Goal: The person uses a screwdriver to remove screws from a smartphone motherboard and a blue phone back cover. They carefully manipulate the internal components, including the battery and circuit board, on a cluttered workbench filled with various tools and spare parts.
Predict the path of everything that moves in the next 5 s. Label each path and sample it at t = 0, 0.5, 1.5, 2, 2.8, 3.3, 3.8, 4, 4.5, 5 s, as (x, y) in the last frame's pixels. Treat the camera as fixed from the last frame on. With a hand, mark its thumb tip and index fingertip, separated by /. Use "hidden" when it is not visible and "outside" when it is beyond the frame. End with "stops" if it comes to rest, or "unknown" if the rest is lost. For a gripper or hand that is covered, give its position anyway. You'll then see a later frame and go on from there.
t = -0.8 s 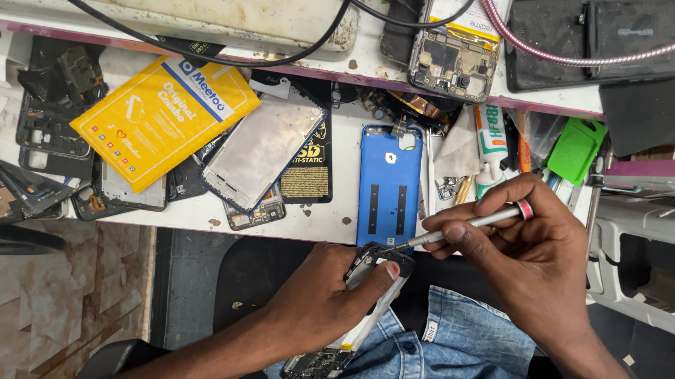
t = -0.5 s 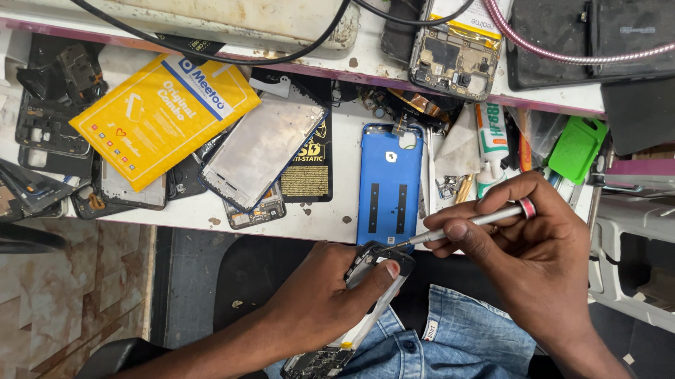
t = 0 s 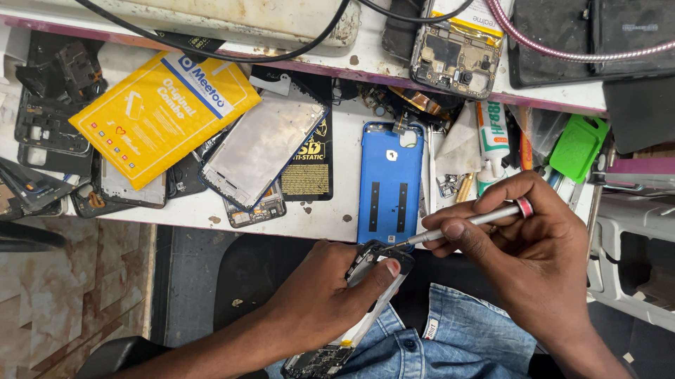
silver precision screwdriver with red cap: (462, 226) (482, 220) (514, 223) (459, 237) (455, 237) (459, 236) (473, 253) (463, 263) (453, 280) (434, 282)
opened black smartphone with exposed internals: (353, 312) (357, 311) (380, 315) (376, 311) (375, 312) (378, 314) (376, 313) (376, 313) (371, 313) (365, 314)
left hand: (397, 264)/(375, 287) (388, 249)/(399, 263) (396, 271)/(406, 273) (391, 266)/(398, 261) (392, 269)/(399, 262) (390, 264)/(405, 265) (388, 262)/(401, 260) (387, 269)/(398, 259) (384, 270)/(393, 261) (377, 261)/(390, 257)
right hand: (463, 220)/(478, 206) (483, 206)/(500, 198) (528, 204)/(533, 203) (464, 234)/(474, 223) (453, 236)/(463, 223) (457, 239)/(472, 219) (468, 251)/(493, 235) (458, 264)/(483, 248) (432, 275)/(466, 265) (419, 283)/(450, 274)

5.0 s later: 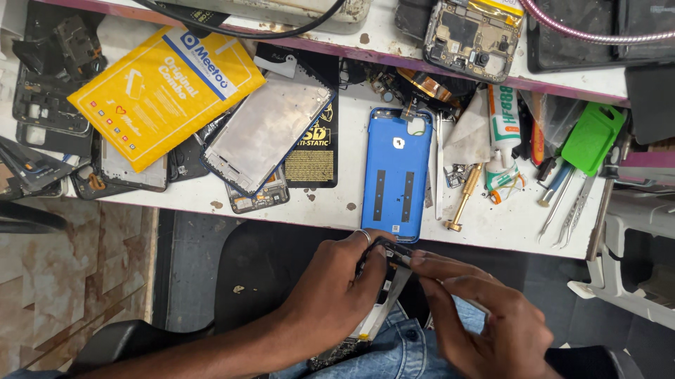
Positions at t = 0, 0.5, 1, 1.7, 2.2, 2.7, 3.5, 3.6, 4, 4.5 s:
silver precision screwdriver with red cap: (443, 278) (435, 284) (449, 271) (450, 262) (452, 270) (463, 209) (456, 245) stops
opened black smartphone with exposed internals: (369, 308) (370, 306) (366, 310) (367, 311) (369, 310) (376, 311) (367, 295) stops
left hand: (383, 254)/(396, 251) (384, 250)/(397, 247) (377, 251)/(383, 242) (372, 249)/(375, 244) (377, 255)/(384, 242) (389, 259)/(393, 256) (380, 251)/(387, 230) stops
right hand: (426, 278)/(461, 270) (417, 279)/(432, 288) (419, 276)/(450, 248) (412, 280)/(443, 234) (432, 264)/(457, 257) (456, 209)/(471, 206) (459, 245)/(477, 241) (459, 246)/(477, 242) (454, 245)/(472, 238) (456, 246)/(471, 238)

